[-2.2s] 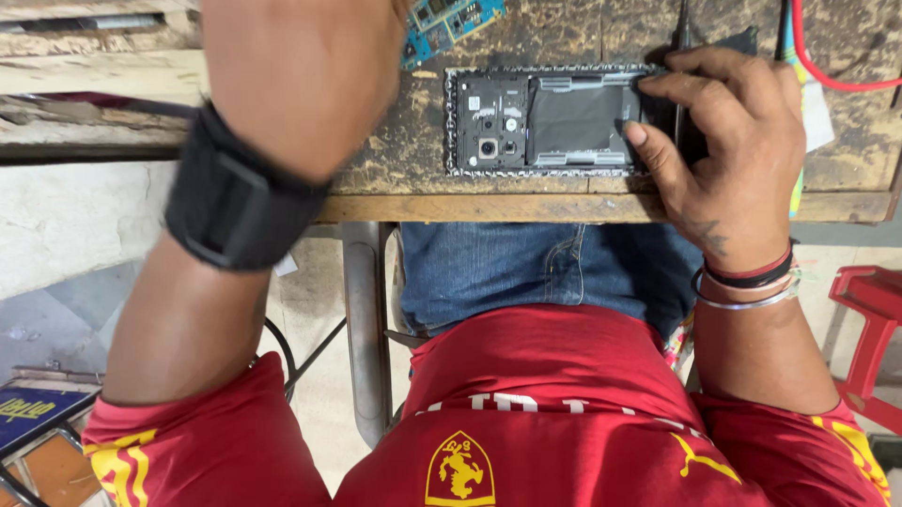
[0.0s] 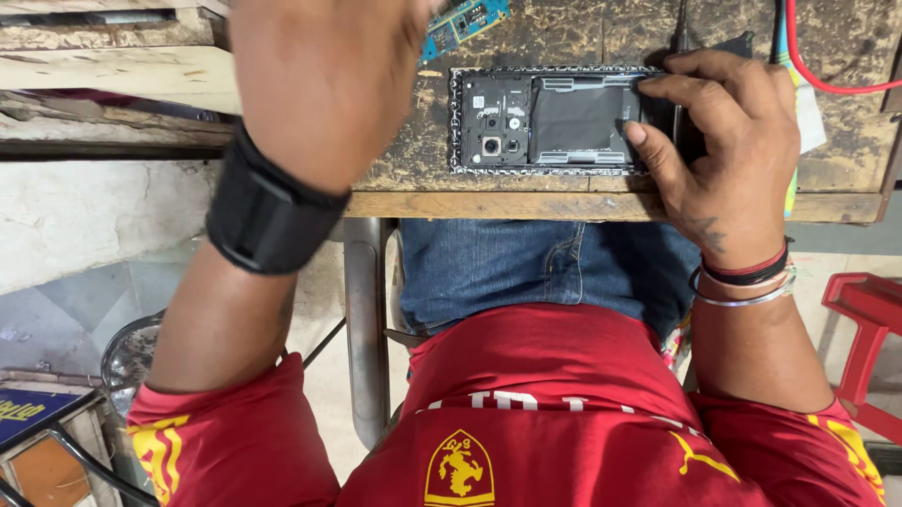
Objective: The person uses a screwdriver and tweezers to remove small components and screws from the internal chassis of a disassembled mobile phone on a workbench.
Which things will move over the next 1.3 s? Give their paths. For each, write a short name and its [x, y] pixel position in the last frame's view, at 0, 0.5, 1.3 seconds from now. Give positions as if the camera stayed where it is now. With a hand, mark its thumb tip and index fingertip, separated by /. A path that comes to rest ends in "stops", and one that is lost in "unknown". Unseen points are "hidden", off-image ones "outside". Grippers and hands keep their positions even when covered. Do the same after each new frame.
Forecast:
left hand: [391, 14]/[386, 12] [458, 84]/[445, 83] [457, 67]/[437, 78]

